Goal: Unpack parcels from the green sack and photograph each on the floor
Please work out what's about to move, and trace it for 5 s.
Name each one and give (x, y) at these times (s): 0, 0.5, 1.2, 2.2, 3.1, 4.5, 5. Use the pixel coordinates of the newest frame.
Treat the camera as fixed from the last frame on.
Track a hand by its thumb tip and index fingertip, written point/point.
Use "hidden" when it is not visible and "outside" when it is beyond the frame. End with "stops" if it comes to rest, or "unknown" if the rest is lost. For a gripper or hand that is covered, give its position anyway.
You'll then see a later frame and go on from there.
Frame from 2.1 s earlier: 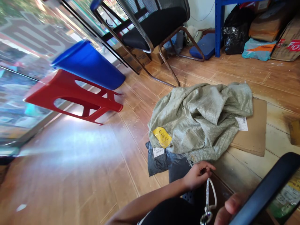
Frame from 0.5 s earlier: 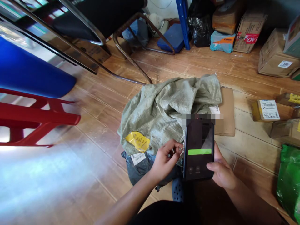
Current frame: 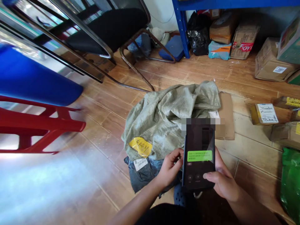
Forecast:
left hand: (186, 158)/(185, 162) (182, 158)/(187, 168) (176, 158)/(182, 171) (179, 151)/(178, 155) (181, 152)/(180, 154) stops
right hand: (203, 176)/(202, 141) (201, 172)/(199, 144) (205, 168)/(202, 137) (201, 178)/(198, 138) (194, 158)/(196, 145) (196, 149)/(195, 149) (198, 162)/(197, 142)

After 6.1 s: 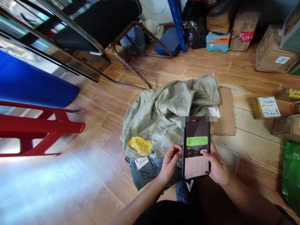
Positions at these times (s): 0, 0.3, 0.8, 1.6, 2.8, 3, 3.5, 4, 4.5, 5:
black smartphone with strap: (197, 148) (197, 148) (197, 148) (191, 153) (211, 179) (252, 195) (270, 184) (256, 179) (254, 180) (249, 165)
green woven sack: (168, 114) (168, 114) (168, 114) (168, 114) (168, 114) (166, 115) (156, 117) (140, 120) stops
right hand: (202, 151)/(199, 134) (202, 149)/(200, 132) (202, 151)/(199, 135) (197, 187)/(191, 140) (233, 214)/(205, 170) (277, 223)/(240, 176) (284, 191)/(257, 166) (269, 186)/(243, 162) (268, 193)/(242, 162) unknown

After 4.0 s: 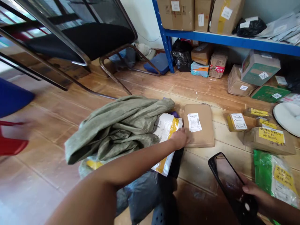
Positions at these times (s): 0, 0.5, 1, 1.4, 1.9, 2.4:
black smartphone with strap: (232, 186) (230, 187) (225, 171) (220, 159) (212, 137) (211, 137)
flat brown cardboard parcel: (198, 126) (200, 125) (207, 127) (209, 124) stops
left hand: (184, 139)/(181, 133) (198, 141)/(191, 126) (199, 146)/(199, 131) (189, 175)/(183, 182) (183, 205)/(180, 205) (182, 210)/(179, 211)

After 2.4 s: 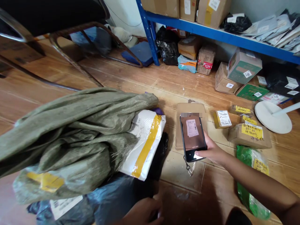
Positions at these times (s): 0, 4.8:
black smartphone with strap: (194, 137) (222, 178)
right hand: (193, 155)/(192, 127) (225, 182)/(217, 169)

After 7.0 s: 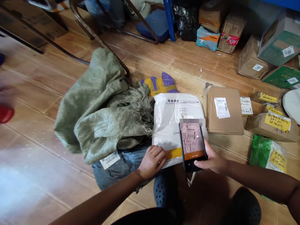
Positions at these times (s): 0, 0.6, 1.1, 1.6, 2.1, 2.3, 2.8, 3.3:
black smartphone with strap: (194, 146) (193, 146) (195, 147) (193, 144) (191, 142) (196, 140) (200, 144) (252, 155)
left hand: (165, 155)/(165, 158) (165, 155)/(165, 158) (165, 156)/(169, 157) (171, 163)/(170, 160) (170, 156)/(171, 156) (164, 148)/(169, 147) (172, 144)/(177, 144) (210, 130)/(218, 125)

